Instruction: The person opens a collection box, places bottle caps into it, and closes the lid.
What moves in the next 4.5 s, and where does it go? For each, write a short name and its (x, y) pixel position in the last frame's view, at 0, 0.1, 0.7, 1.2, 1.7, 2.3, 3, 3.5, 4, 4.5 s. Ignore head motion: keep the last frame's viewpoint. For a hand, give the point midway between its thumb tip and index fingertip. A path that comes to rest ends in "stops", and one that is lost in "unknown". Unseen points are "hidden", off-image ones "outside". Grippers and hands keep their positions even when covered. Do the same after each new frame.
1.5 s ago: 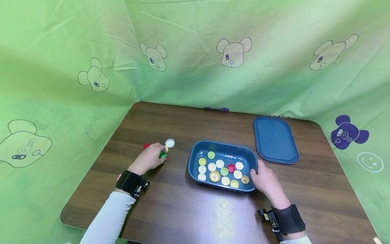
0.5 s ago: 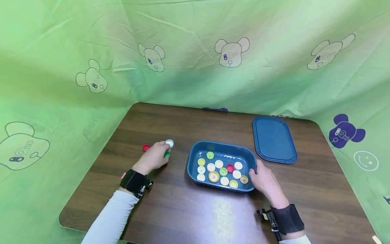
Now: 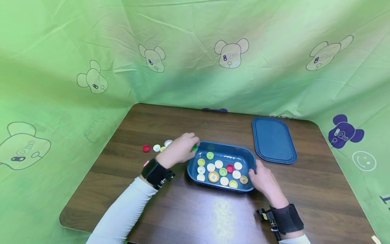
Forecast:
green bottle cap: (195, 148) (202, 149) (228, 156) stops
red bottle cap: (146, 148) (146, 148) (146, 148) (146, 148) (146, 148) (146, 148) (147, 148) (148, 147) (147, 147) (161, 142)
left hand: (196, 151) (204, 153) (230, 163) (234, 162) (221, 156) (179, 142) (148, 149) (147, 150) (146, 150) (161, 144)

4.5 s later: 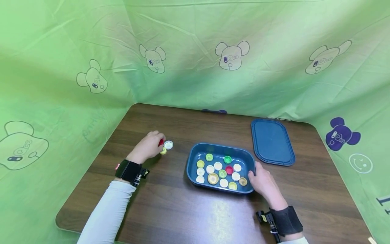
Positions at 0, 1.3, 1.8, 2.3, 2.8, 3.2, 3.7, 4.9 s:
red bottle cap: (161, 142) (219, 151) (223, 153) (218, 159) stops
left hand: (161, 145) (222, 155) (226, 157) (221, 155) (190, 144) (164, 144) (157, 147) (156, 150)

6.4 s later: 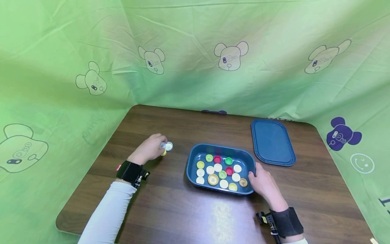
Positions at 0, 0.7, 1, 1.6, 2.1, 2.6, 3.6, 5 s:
small white bottle cap: (163, 146) (193, 149) (201, 152) (206, 157) (207, 159) stops
left hand: (163, 148) (195, 152) (203, 155) (209, 160) (210, 162) (208, 160) (182, 146) (162, 155)

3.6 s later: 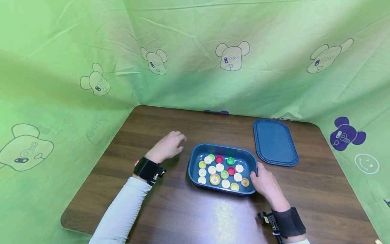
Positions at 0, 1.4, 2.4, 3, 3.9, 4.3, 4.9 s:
yellow bottle cap: hidden (166, 151) (164, 152) (176, 148) (206, 164) (208, 167) (206, 170)
left hand: (183, 146) (165, 154) (163, 155) (176, 151) (209, 168) stops

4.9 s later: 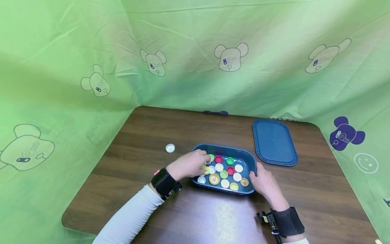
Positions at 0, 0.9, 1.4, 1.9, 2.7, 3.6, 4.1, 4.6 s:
large white bottle cap: (170, 148) (170, 148) (171, 148) (172, 147) (180, 145) (210, 163) (221, 172) (220, 174)
left hand: (208, 170) (177, 150) (174, 149) (173, 150) (181, 147) (213, 166) (225, 173) (229, 176)

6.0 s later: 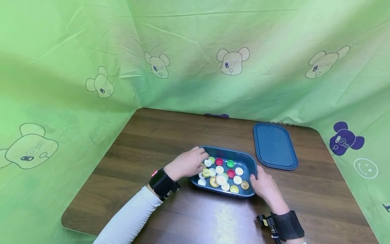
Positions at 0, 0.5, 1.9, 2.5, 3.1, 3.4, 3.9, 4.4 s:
left hand: (206, 165) (198, 155) (194, 156) stops
right hand: (258, 174) (258, 174) (257, 173) (256, 174) (257, 169) (264, 166) (269, 166) (270, 168)

